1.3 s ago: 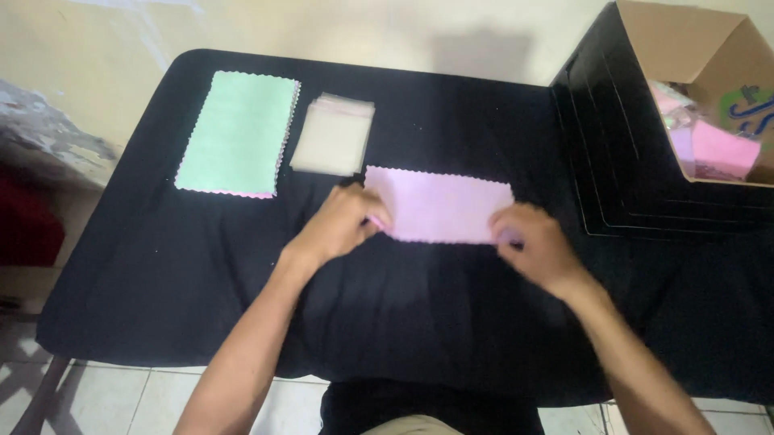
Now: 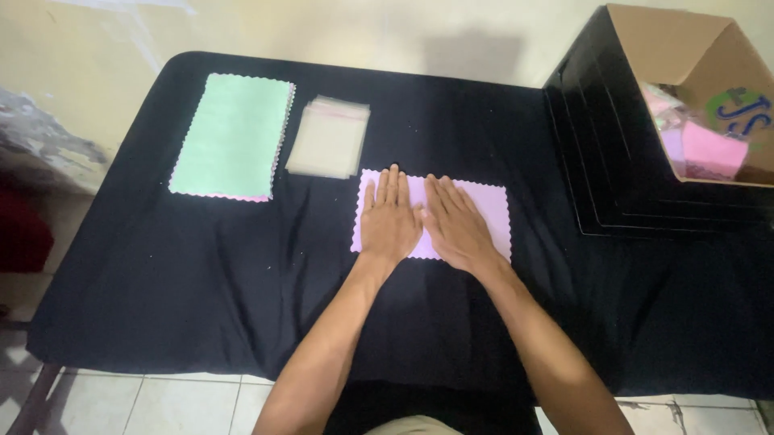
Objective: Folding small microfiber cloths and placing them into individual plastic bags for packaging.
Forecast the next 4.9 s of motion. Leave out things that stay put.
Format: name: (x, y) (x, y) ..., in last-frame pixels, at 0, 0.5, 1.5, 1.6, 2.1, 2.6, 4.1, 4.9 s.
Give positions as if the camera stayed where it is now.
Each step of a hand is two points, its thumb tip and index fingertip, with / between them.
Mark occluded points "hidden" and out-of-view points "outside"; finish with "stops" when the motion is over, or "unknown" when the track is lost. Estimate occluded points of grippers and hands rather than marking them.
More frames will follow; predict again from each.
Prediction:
left hand: (421, 208)/(402, 177) (423, 205)/(404, 177) (420, 204)/(405, 177) (407, 201)/(393, 174) (404, 205)/(388, 177) (404, 203)/(388, 175) (406, 205)/(390, 176) (441, 183)/(431, 166)
right hand: (425, 212)/(428, 184) (476, 212)/(481, 184) (475, 217)/(481, 186) (476, 217)/(481, 186) (418, 207)/(425, 181) (436, 210)/(441, 183) (508, 216)/(515, 194) (452, 209)/(460, 179)

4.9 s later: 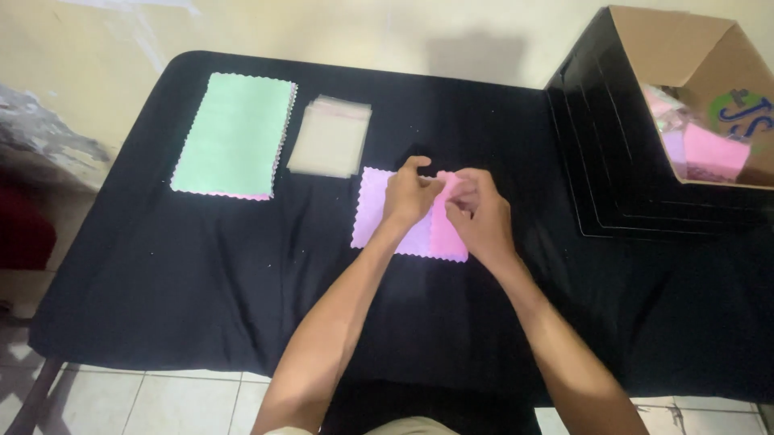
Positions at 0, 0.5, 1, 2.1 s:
left hand: (440, 181)/(431, 164) (431, 190)/(430, 169) (419, 194)/(417, 168) (460, 279)/(452, 235)
right hand: (451, 207)/(459, 177) (448, 245)/(445, 246) (430, 246)/(429, 246) (449, 228)/(439, 205)

